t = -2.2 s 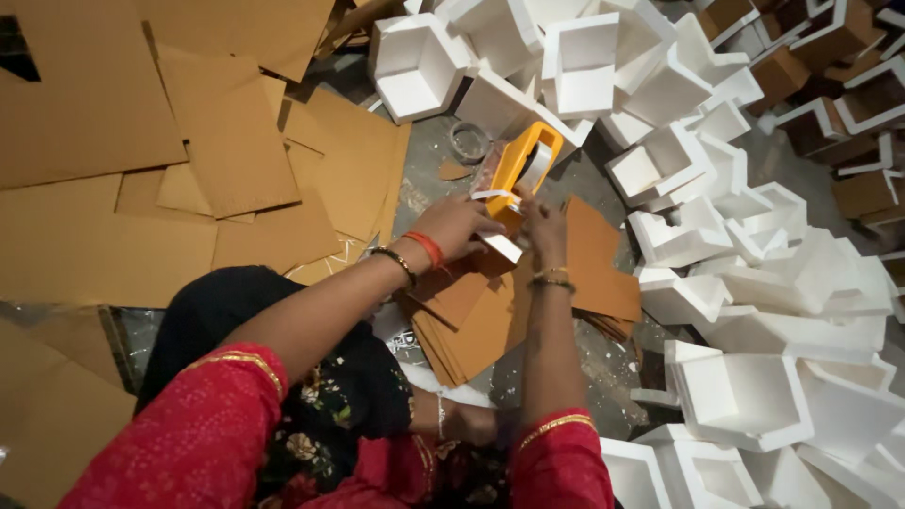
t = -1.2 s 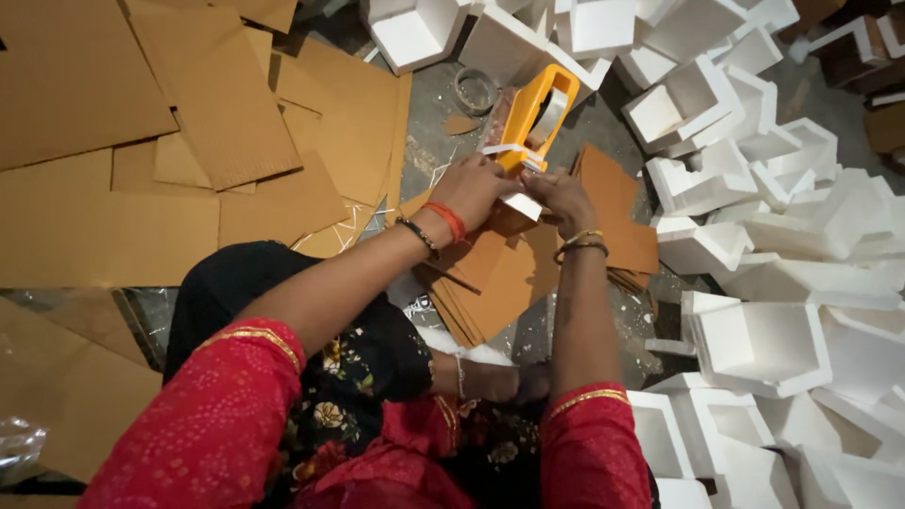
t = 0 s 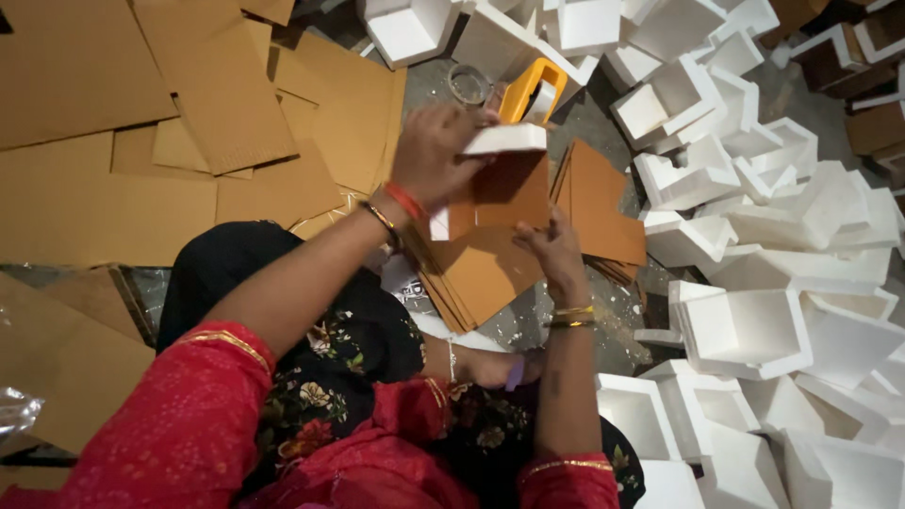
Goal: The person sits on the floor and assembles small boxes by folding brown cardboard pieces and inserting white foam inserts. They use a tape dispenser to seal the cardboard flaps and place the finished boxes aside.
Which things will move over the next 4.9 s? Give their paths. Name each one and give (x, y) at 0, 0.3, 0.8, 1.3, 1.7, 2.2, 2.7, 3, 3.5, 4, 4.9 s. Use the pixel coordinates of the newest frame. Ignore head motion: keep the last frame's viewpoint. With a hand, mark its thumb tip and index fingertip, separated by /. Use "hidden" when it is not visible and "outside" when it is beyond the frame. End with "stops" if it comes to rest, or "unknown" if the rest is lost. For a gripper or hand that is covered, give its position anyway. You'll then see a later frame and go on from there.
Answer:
white foam corner clad in brown cardboard: (491, 184) (471, 228) (472, 218) (477, 235) (478, 243) (552, 248) (482, 250) (484, 246) (498, 262) (508, 259) hidden
left hand: (497, 165)/(500, 134) (499, 193)/(506, 172) (497, 197)/(497, 186) (493, 210)/(498, 196) (485, 220)/(510, 208) (519, 215)/(527, 180) (479, 204)/(470, 176) (487, 203)/(485, 188) (510, 244)/(490, 199) (515, 260)/(529, 192) (456, 251)/(447, 205)
right hand: (524, 230)/(534, 205) (498, 230)/(509, 213) (532, 196)/(520, 207) (514, 205)/(507, 199) (508, 203)/(498, 208) (577, 237)/(560, 220) (534, 168)/(526, 166) (521, 191)/(513, 198) (528, 185)/(534, 203) (572, 189)/(537, 190) (704, 204)/(735, 184)

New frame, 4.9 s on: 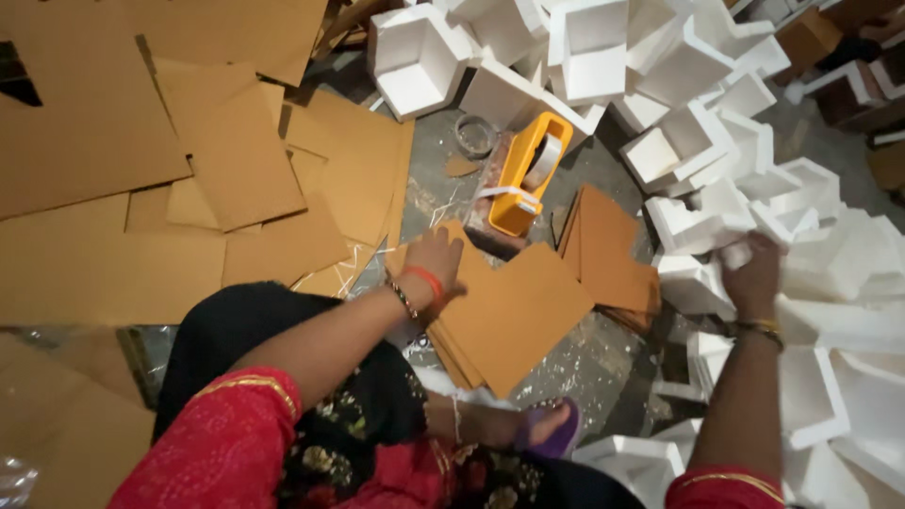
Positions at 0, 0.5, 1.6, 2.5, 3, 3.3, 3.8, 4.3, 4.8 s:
white foam corner insert: (697, 283) (725, 274) (616, 314) (495, 305) (499, 308) (494, 312) (497, 295) (501, 276) (515, 293)
tan notched cardboard sheet: (506, 314) (516, 308) (472, 292) (519, 275) (531, 273) (520, 268) (541, 272) stops
orange-brown L-shaped cardboard sheet: (611, 257) (611, 257) (611, 257) (611, 257) (707, 242) (632, 297) (507, 354) (524, 368) (525, 344)
left hand: (464, 294)/(454, 248) (483, 283)/(485, 254) (449, 237)/(453, 232) (469, 285)/(477, 253) (469, 284)/(477, 252) (468, 286)/(477, 255) (492, 281)/(488, 267) (494, 280)/(492, 245) (501, 276)/(490, 255)
right hand: (715, 245)/(746, 225) (712, 310)/(707, 302) (641, 325)/(667, 301) (563, 303)/(575, 267) (705, 277)/(706, 268) (648, 318)/(641, 303) (531, 370)/(520, 369) (502, 407)/(491, 366) (478, 361)/(480, 324)

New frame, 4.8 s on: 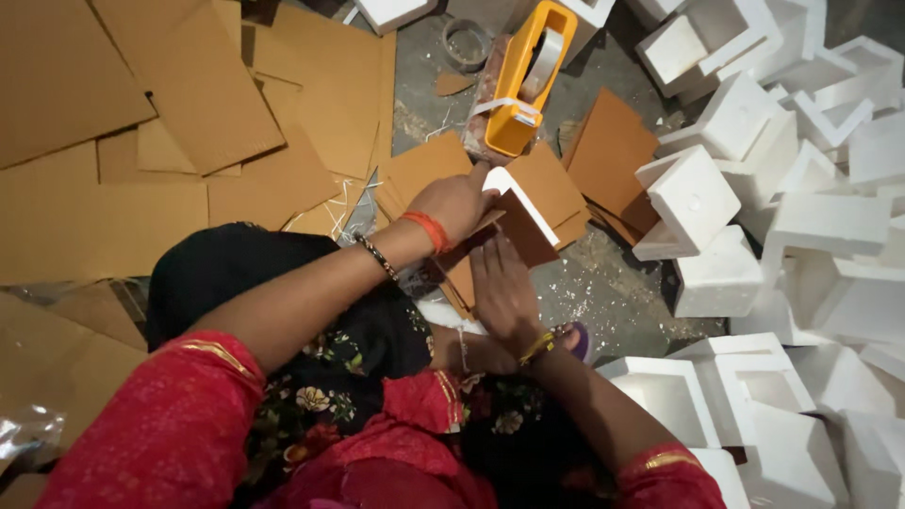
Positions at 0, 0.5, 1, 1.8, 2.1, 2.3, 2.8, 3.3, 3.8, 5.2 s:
white foam corner insert: (502, 205) (488, 204) (496, 197) (476, 157) (478, 160) (481, 166) (488, 173) (502, 132) (490, 170) (493, 186)
tan notched cardboard sheet: (542, 191) (540, 202) (518, 186) (489, 143) (491, 147) (492, 150) (503, 154) (482, 187) (453, 233) (455, 244)
orange-brown L-shaped cardboard sheet: (492, 240) (483, 244) (491, 239) (428, 186) (431, 192) (438, 202) (447, 203) (482, 164) (441, 201) (453, 216)
left hand: (496, 195)/(483, 174) (468, 208)/(472, 160) (464, 196)/(460, 158) (474, 158)/(476, 135) (477, 162)/(480, 136) (467, 159)/(481, 140) (453, 172)/(489, 147) (448, 128)/(472, 97) (486, 172)/(499, 140) (477, 173)/(503, 159)
right hand: (477, 285)/(478, 248) (492, 280)/(493, 266) (523, 247)/(549, 220) (542, 104)/(540, 123) (502, 177)/(500, 209) (486, 194)/(516, 186) (506, 145)/(506, 155) (542, 181)/(535, 181) (522, 173)/(519, 160) (516, 159)/(513, 165)

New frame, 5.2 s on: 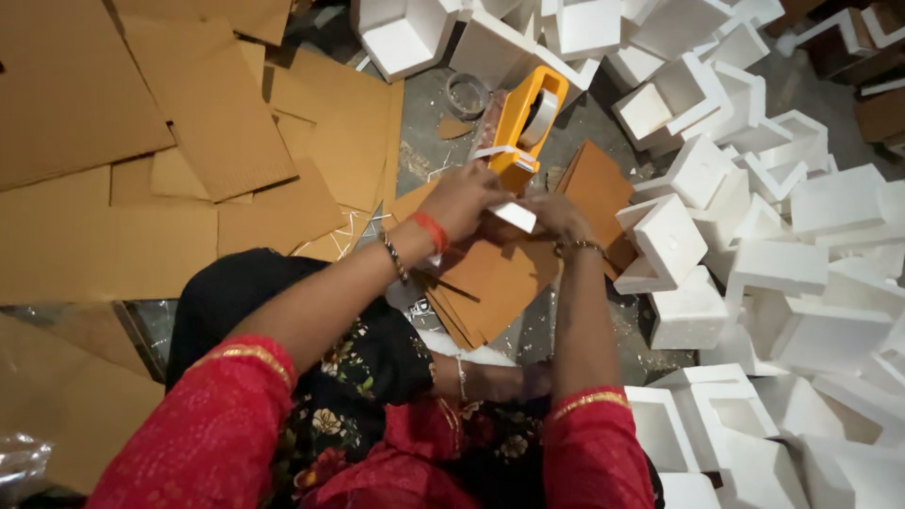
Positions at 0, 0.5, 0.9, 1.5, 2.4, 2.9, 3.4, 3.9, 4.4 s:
white foam corner insert: (498, 222) (496, 184) (494, 223) (497, 224) (515, 254) (525, 226) (479, 237) (489, 240) (503, 239)
tan notched cardboard sheet: (460, 276) hidden hidden hidden (497, 273) (544, 262) (491, 251) (499, 258) (513, 265)
orange-brown L-shaped cardboard sheet: (481, 252) (498, 209) (481, 255) (482, 256) (487, 276) (496, 241) hidden hidden hidden
left hand: (486, 210)/(512, 198) (482, 184)/(488, 155) (493, 222)/(506, 193) (496, 216)/(510, 193) (501, 235)/(535, 232) (505, 191)/(499, 149) (489, 214)/(479, 186) (508, 218)/(491, 189) (519, 243)/(514, 198)
right hand: (517, 197)/(513, 203) (534, 230)/(535, 212) (530, 216)/(532, 205) (517, 227)/(509, 247) (530, 231)/(522, 221) (569, 237)/(558, 223) (532, 152)/(533, 159) (519, 216)/(521, 227) (541, 180)/(533, 189)

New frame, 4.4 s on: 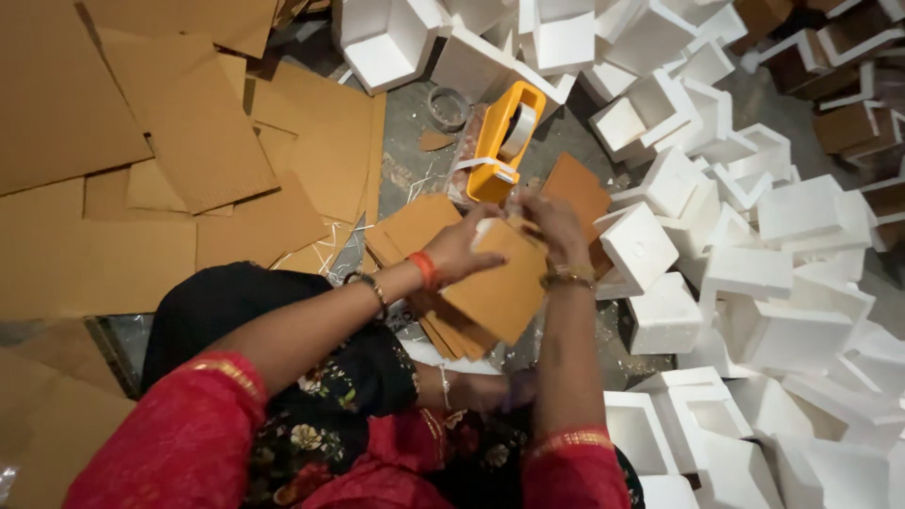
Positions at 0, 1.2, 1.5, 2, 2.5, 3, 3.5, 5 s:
white foam corner insert: (635, 250) (635, 250) (670, 258) (481, 287) (481, 284) (479, 286) (476, 278) (480, 239)
tan notched cardboard sheet: hidden (483, 280) (483, 280) (461, 247) (521, 254) (523, 255) (525, 257) (501, 231)
orange-brown L-shaped cardboard sheet: (577, 198) (577, 198) (577, 198) (577, 198) (578, 212) (639, 222) (655, 210) (462, 269)
left hand: (504, 262)/(499, 218) (442, 275)/(437, 236) (432, 270)/(427, 218) (450, 227)/(445, 196) (470, 268)/(486, 227) (472, 268)/(487, 226) (458, 258)/(468, 220) (456, 239)/(467, 200)
right hand: (525, 200)/(517, 208) (579, 306)/(600, 280) (654, 279)/(694, 269) (514, 290)/(512, 248) (561, 259)/(569, 223) (648, 272)/(660, 250) (650, 271)/(657, 243) (503, 279)/(518, 261)

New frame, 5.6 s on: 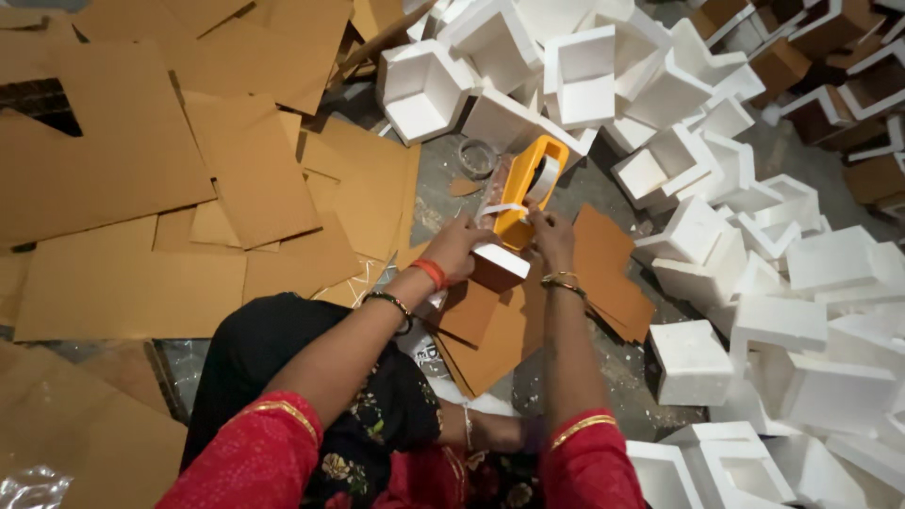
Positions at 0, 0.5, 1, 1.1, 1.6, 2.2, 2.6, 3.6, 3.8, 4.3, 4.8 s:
white foam corner insert: (489, 266) (490, 263) (490, 266) (491, 269) (523, 275) (507, 279) (505, 273) (503, 278) (518, 306) (501, 263) (495, 268)
tan notched cardboard sheet: hidden hidden hidden hidden (508, 306) (472, 334) (470, 329) (467, 334) (493, 330) hidden hidden
orange-brown L-shaped cardboard sheet: (475, 301) (474, 301) (475, 304) (475, 305) (514, 300) (488, 316) (484, 309) (483, 315) (489, 332) (499, 297) (481, 307)
left hand: (465, 255)/(496, 243) (467, 256)/(497, 241) (468, 257)/(495, 242) (474, 258)/(498, 246) (490, 260)/(520, 247) (507, 287)/(519, 259) (502, 272)/(516, 253) (494, 271)/(517, 257) (508, 292)/(534, 292) (503, 242)/(502, 216) (495, 266)/(510, 243)
right hand: (541, 206)/(535, 221) (504, 277)/(525, 288) (514, 233)/(510, 239) (509, 246)/(505, 252) (544, 299)/(540, 278) (545, 287)/(545, 273) (542, 238)/(539, 256) (516, 248)/(517, 259) (530, 286)/(521, 281) (533, 289)/(544, 266) (545, 219)/(532, 213)

